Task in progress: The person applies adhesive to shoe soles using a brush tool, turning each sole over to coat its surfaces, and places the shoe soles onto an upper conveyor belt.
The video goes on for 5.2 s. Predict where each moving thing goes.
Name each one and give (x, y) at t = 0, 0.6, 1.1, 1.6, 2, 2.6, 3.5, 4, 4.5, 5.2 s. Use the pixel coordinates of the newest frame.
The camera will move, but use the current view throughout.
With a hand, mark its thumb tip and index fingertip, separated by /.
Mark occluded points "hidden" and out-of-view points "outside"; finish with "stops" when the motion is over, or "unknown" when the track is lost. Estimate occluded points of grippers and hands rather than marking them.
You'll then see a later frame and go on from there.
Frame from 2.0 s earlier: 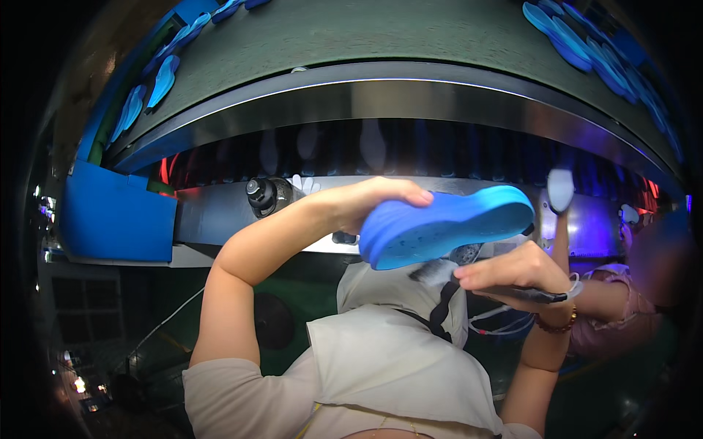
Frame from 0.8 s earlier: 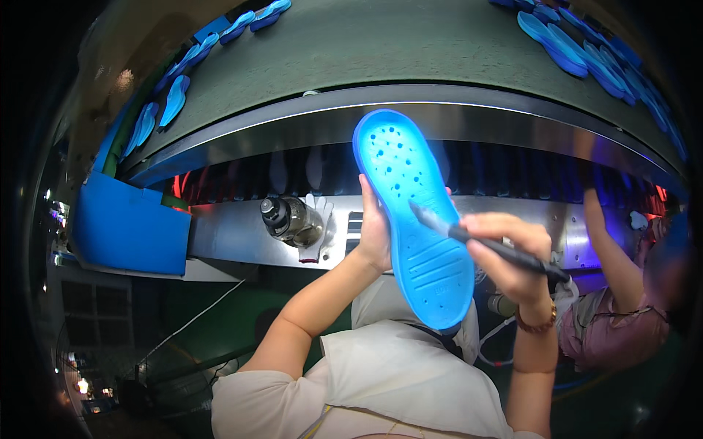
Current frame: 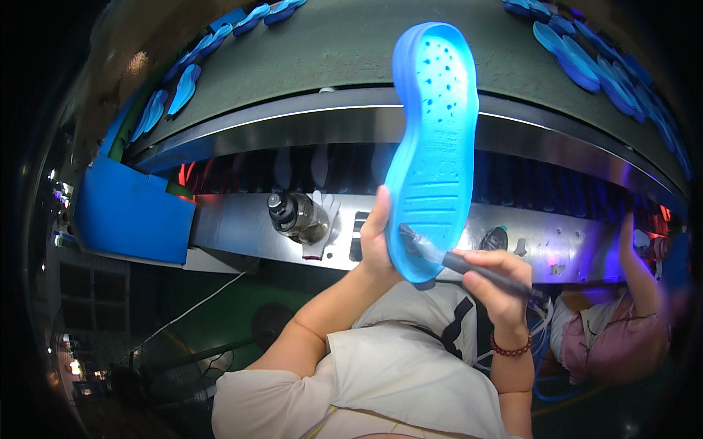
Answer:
black-handled adhesive brush: (472, 269) (481, 271) (493, 295) (485, 267) (478, 254) (520, 275) (533, 258) (460, 251) (471, 272) (494, 283)
blue shoe sole: (434, 156) (448, 129) (461, 242) (451, 229) (400, 237) (201, 82) stops
blue shoe sole: (567, 57) (567, 57) (567, 57) (567, 57) (567, 57) (567, 57) (422, 225) (436, 227) (439, 242) (408, 187)
left hand: (378, 186)/(438, 176) (381, 143)/(433, 141) (449, 206)/(451, 226) (414, 206)/(440, 216) (367, 225)/(396, 231) (531, 57)/(523, 48) (367, 209)/(439, 225) (397, 205)/(443, 205) (391, 200)/(453, 211) (348, 176)/(431, 158)
right hand: (465, 281)/(466, 261) (467, 278)/(467, 264) (479, 295)/(471, 285) (479, 277)/(472, 261) (471, 240)/(472, 224) (518, 272)/(519, 261) (532, 263)/(529, 244) (445, 240)/(448, 228) (456, 273)/(452, 258) (477, 287)/(478, 272)

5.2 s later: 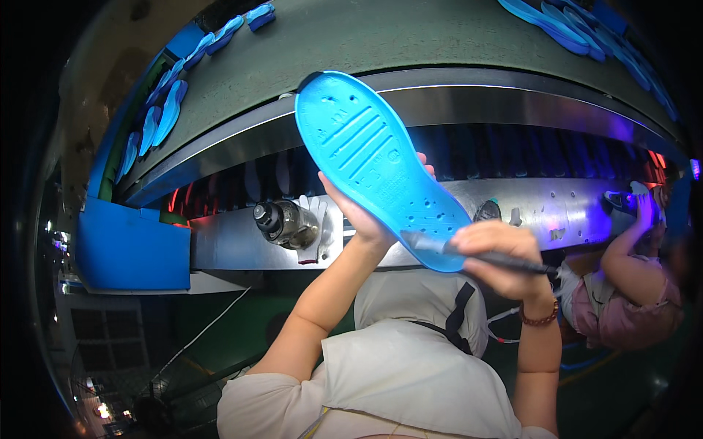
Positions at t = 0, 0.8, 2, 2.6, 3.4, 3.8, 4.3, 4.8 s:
black-handled adhesive brush: (483, 255) (482, 274) (500, 244) (477, 251) (478, 243) (481, 245) (497, 277) (503, 241)
blue shoe sole: (379, 173) (447, 147) (395, 188) (419, 198) (391, 122) (392, 108) (434, 220) (401, 211)
left hand: (318, 173)/(398, 140) (390, 172)/(431, 156) (361, 169)/(405, 168) (363, 171)/(435, 160) (356, 163)/(403, 146) (351, 142)/(396, 130) (430, 179)/(451, 200) (395, 183)/(426, 198)
right hand: (467, 262)/(464, 246) (470, 283)/(463, 266) (491, 251)/(487, 231) (457, 255)/(455, 239) (463, 258)/(460, 236) (466, 251)/(460, 232) (481, 287)/(467, 276) (491, 263)/(481, 243)

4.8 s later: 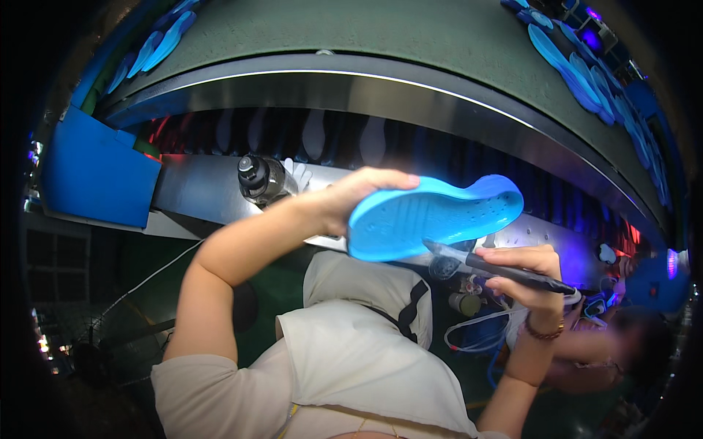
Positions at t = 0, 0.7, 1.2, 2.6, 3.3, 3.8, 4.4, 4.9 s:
black-handled adhesive brush: (500, 270) (486, 240) (485, 298) (444, 297) (491, 274) (500, 281) (493, 309) (501, 312)
blue shoe sole: (435, 217) (184, 38) (197, 20) stops
blue shoe sole: (565, 68) (565, 68) hidden (423, 212) (431, 182) (439, 147) (514, 224) (482, 241)
left hand: (424, 184)/(437, 205) (174, 85)/(202, 51) (602, 110)/(598, 89) (376, 165)/(434, 188) (366, 148)/(454, 166) (355, 108)/(451, 116) (467, 183)/(479, 205) (452, 192)/(453, 218)
right hand: (483, 286)/(481, 266) (490, 243)/(486, 229) (478, 297)/(484, 286) (425, 280)/(429, 269) (452, 295)/(453, 280) (480, 289)/(487, 271) (473, 317)/(473, 302) (486, 315)/(486, 305)

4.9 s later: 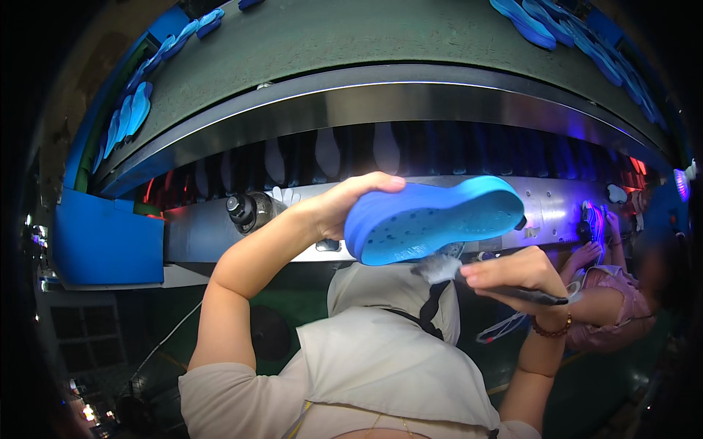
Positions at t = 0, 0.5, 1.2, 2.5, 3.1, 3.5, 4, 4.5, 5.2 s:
black-handled adhesive brush: (494, 285) (500, 264) (451, 293) (459, 262) (465, 246) (486, 271) (514, 245) (503, 193) (490, 216)
blue shoe sole: (434, 219) (408, 208) (377, 190) (384, 110) (438, 104) (455, 194) (432, 199) (436, 191) (150, 95)
left hand: (402, 179)/(421, 204) (331, 166)/(362, 182) (313, 157)/(391, 149) (324, 138)/(384, 120) (361, 120)/(412, 117) (428, 158)/(440, 184) (409, 166)/(418, 189) (392, 174)/(416, 186) (177, 120)/(192, 94)
right hand: (480, 291)/(474, 281) (487, 272)/(486, 255) (440, 291)/(434, 283) (444, 263)/(438, 247) (446, 255)/(446, 236) (474, 279)/(467, 270) (500, 258)/(491, 242) (498, 193)/(489, 184) (500, 214)/(487, 205)

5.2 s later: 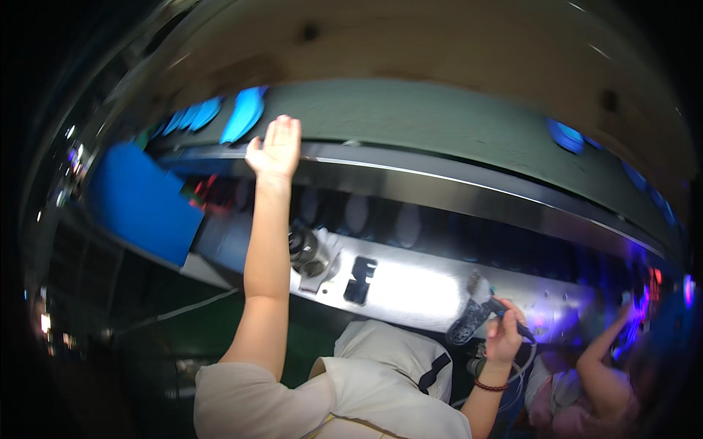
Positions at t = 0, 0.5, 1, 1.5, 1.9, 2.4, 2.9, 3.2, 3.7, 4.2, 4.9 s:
black-handled adhesive brush: (502, 311) (497, 354) (530, 332) (493, 273) (497, 312) (476, 345) (484, 352) (483, 327) (493, 339) (508, 328) (463, 372)
blue shoe sole: (566, 136) (562, 132) (455, 224) (450, 304) (442, 301) (448, 271) (438, 231) (484, 237) (476, 298) (456, 291) (453, 261)
left hand: (256, 138)/(275, 119) (555, 139)/(545, 129) (389, 272)/(413, 244) (423, 270)/(470, 292) (411, 263)/(462, 290) (399, 239)/(474, 262) (374, 204)/(459, 207) (417, 245)/(469, 245) (467, 267)/(474, 290) (435, 248)/(443, 269) unknown
right hand: (511, 312)/(502, 300) (494, 354)/(498, 345) (533, 336)/(532, 318) (484, 268)/(485, 259) (483, 314)/(484, 301) (466, 349)/(465, 337) (471, 355)/(473, 342) (477, 337)/(479, 318) (482, 344)/(481, 333) (499, 335)/(500, 322) (455, 363)/(454, 359)

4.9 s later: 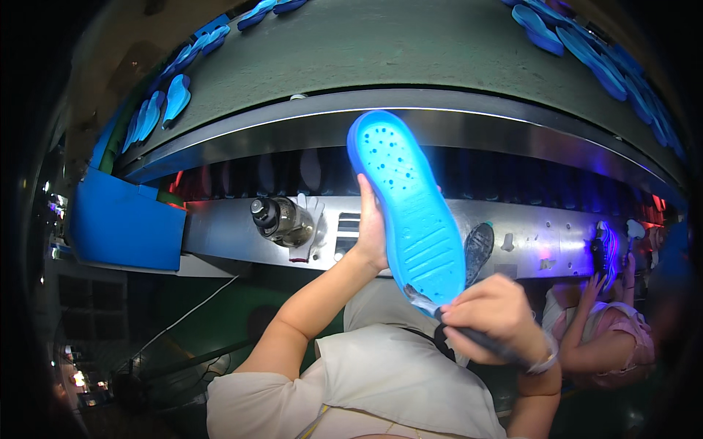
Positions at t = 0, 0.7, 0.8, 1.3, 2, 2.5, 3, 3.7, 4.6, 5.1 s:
black-handled adhesive brush: (467, 331) (496, 266) (487, 250) (488, 262) (501, 289) (518, 264) (476, 269) (511, 270) (532, 240) (446, 255)
blue shoe sole: (427, 201) (413, 164) (426, 145) (435, 134) (465, 234) (447, 233) (406, 202) hidden hidden hidden
blue shoe sole: (537, 30) (537, 30) (537, 30) (537, 30) (537, 30) (537, 30) (537, 30) hidden (422, 233) (420, 226)
right hand: (457, 322)/(454, 319) (491, 276)/(488, 257) (488, 257)/(484, 237) (473, 273)/(476, 252) (483, 299)/(476, 288) (508, 279)/(500, 257) (478, 279)/(477, 263) (503, 272)/(507, 257) (537, 241)/(532, 226) (433, 245)/(433, 237)

